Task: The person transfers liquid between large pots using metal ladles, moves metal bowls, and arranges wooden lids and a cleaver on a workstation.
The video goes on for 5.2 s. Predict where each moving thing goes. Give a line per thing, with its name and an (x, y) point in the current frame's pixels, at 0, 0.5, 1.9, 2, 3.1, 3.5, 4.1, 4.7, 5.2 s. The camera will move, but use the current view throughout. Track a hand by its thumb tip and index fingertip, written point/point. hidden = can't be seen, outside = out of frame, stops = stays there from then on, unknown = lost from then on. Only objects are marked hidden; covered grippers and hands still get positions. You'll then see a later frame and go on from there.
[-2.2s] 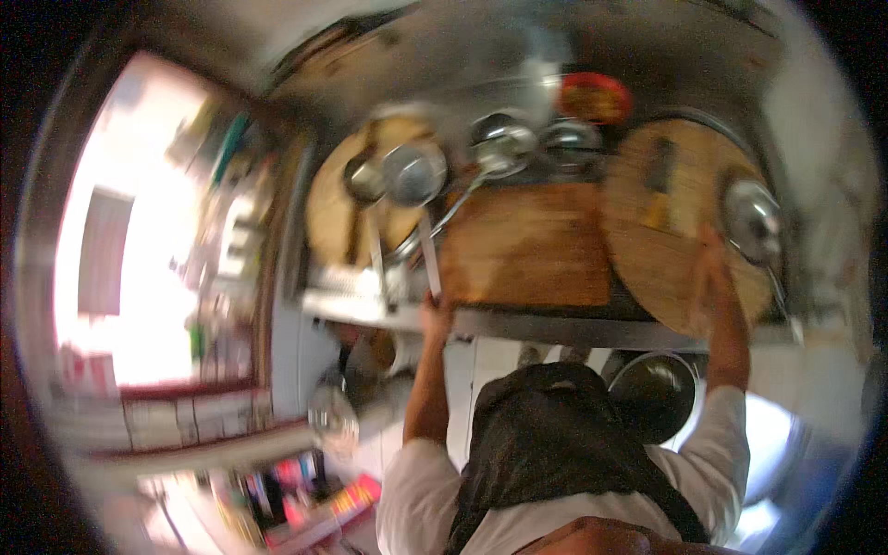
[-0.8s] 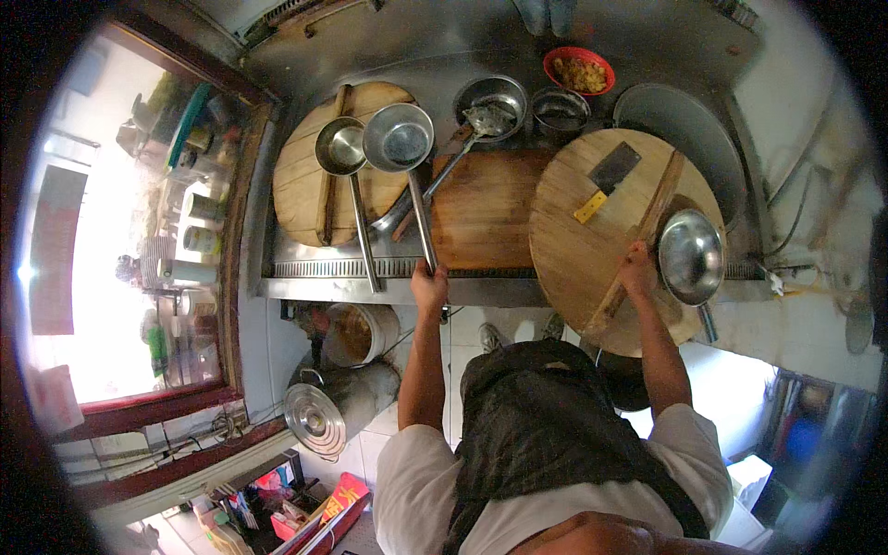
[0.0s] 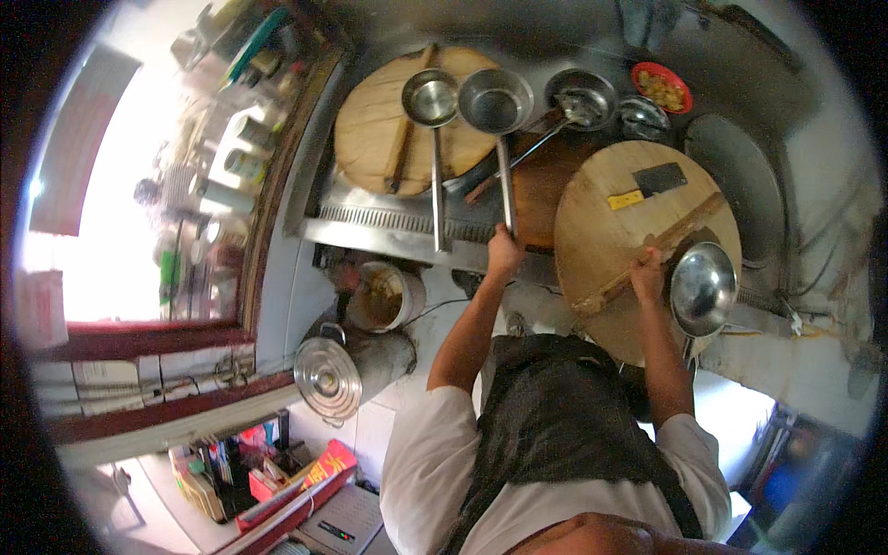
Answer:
large long-handled steel water ladle: (495, 107) (492, 108) (760, 195) (757, 201) (754, 159) (756, 136) (424, 233) (315, 341) (317, 370)
large round wooden wok lid: (645, 250) (643, 250) (638, 248) (630, 246) (634, 240) (624, 241) (631, 236) stops
round ridged steel stockpot lid: (327, 377) (327, 377) (327, 377) (327, 377) (327, 377) (327, 377) (330, 385) (331, 410) (350, 469)
left hand: (520, 235)/(508, 230) (539, 237)/(529, 233) (582, 282)/(582, 269) (572, 280)/(571, 268) (588, 274)/(581, 262) (548, 282)/(537, 266) (356, 385)/(343, 381) (341, 405)/(334, 397) (362, 466)/(353, 462)
right hand: (635, 259)/(648, 248) (627, 267)/(640, 251) (745, 275)/(748, 277) (749, 269)/(749, 276) (754, 238)/(757, 247) (782, 302)/(774, 288) (557, 424)/(552, 408) (413, 423)/(418, 414) (401, 405)/(402, 399)

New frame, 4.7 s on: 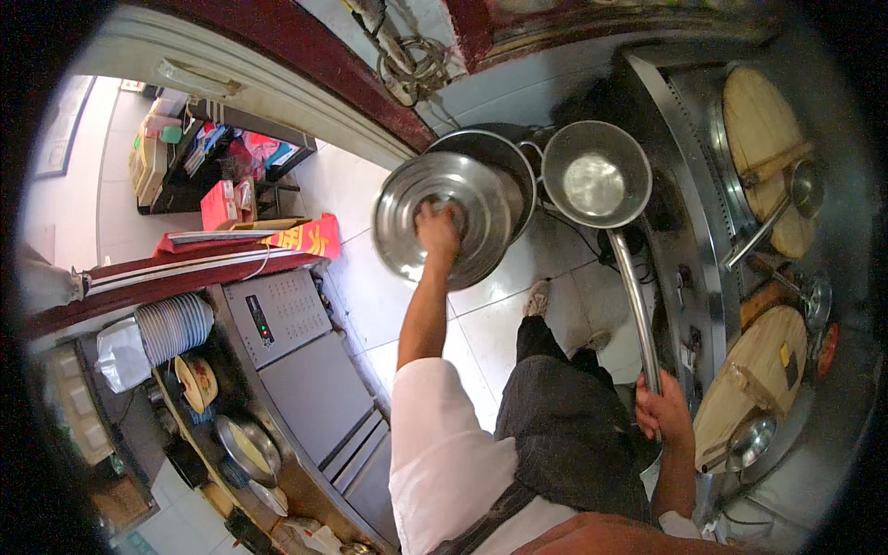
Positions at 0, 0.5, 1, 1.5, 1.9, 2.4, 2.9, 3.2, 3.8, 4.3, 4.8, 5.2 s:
large long-handled steel water ladle: (598, 179) (527, 188) (531, 145) (497, 140) (630, 122) (828, 409) (781, 459) (773, 440) (793, 417) (825, 441) (839, 352) (712, 229)
round ridged steel stockpot lid: (441, 221) (387, 299) (394, 275) (410, 259) (516, 245) (720, 138) (758, 140) stops
left hand: (452, 224)/(453, 209) (397, 304)/(390, 289) (402, 280)/(397, 265) (415, 261)/(410, 248) (523, 254)/(520, 239) (724, 139)/(731, 129) (756, 157)/(762, 147) (708, 210)/(714, 202) (683, 262)/(687, 253) (624, 264)/(625, 259) (537, 327)/(542, 320) (496, 387)/(499, 382)
right hand: (642, 394)/(644, 385) (603, 341)/(606, 335) (605, 319)/(615, 304) (618, 328)/(623, 311) (633, 355)/(645, 341) (717, 491)/(722, 490) (735, 483)/(734, 486) (743, 450)/(740, 453) (767, 438)/(764, 444) (775, 485)/(773, 487) (763, 478)/(765, 466) (718, 392)/(711, 384)

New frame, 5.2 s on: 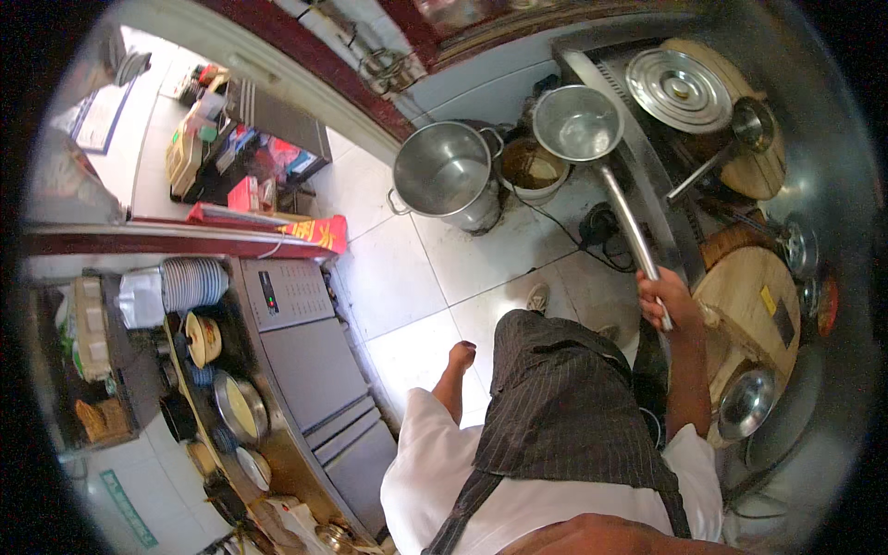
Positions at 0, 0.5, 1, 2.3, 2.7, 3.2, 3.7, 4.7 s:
large long-handled steel water ladle: (580, 128) (466, 124) (414, 96) (775, 427) (792, 389) (836, 412) (820, 276) (419, 113)
left hand: (471, 351)/(475, 347) (482, 363)/(485, 359) (476, 340)/(480, 336) (544, 334)/(542, 332) (544, 342)/(542, 339) (554, 341)/(553, 340) (525, 330)/(527, 325) (497, 354)/(496, 352)
right hand: (646, 282)/(641, 280) (544, 231)/(553, 224) (545, 229)/(551, 208) (741, 438)/(737, 445) (768, 414)/(766, 417) (789, 457)/(786, 461) (759, 445)/(759, 431) (555, 275)/(563, 257)

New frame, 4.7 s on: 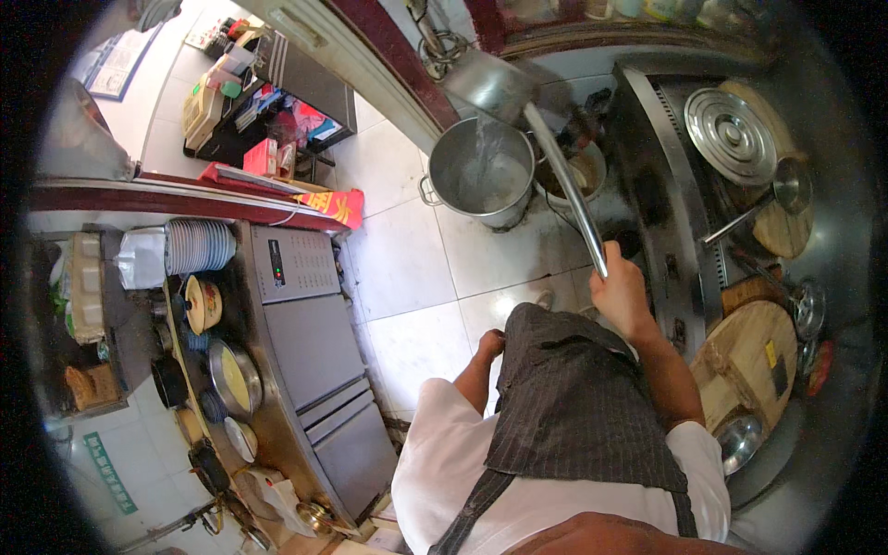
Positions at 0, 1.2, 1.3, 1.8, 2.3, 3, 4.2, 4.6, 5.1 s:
large long-handled steel water ladle: (493, 87) (795, 322) (794, 336) (794, 324) (793, 323) (804, 335) (798, 439) (790, 463) (783, 449)
large round wooden wok lid: (742, 373) (742, 373) (742, 373) (742, 373) (742, 373) (742, 373) (756, 454) (763, 463) (759, 475)
round ridged steel stockpot lid: (730, 136) (731, 140) (733, 142) (572, 129) (481, 168) (515, 149) (515, 149) (515, 149) hidden
left hand: (506, 340)/(504, 338) (716, 150)/(723, 133) (724, 146)/(732, 133) (565, 133)/(570, 127) (485, 175)/(486, 173) (717, 316)/(718, 314) (728, 396)/(730, 389) (732, 431)/(732, 424) (742, 408)/(743, 399)
right hand: (596, 274)/(607, 258) (708, 378)/(707, 376) (706, 376)/(706, 373) (709, 332)/(709, 331) (706, 327)/(710, 332) (717, 326)/(722, 337) (730, 458)/(742, 464) (744, 470)/(753, 474) (603, 481)/(606, 481)

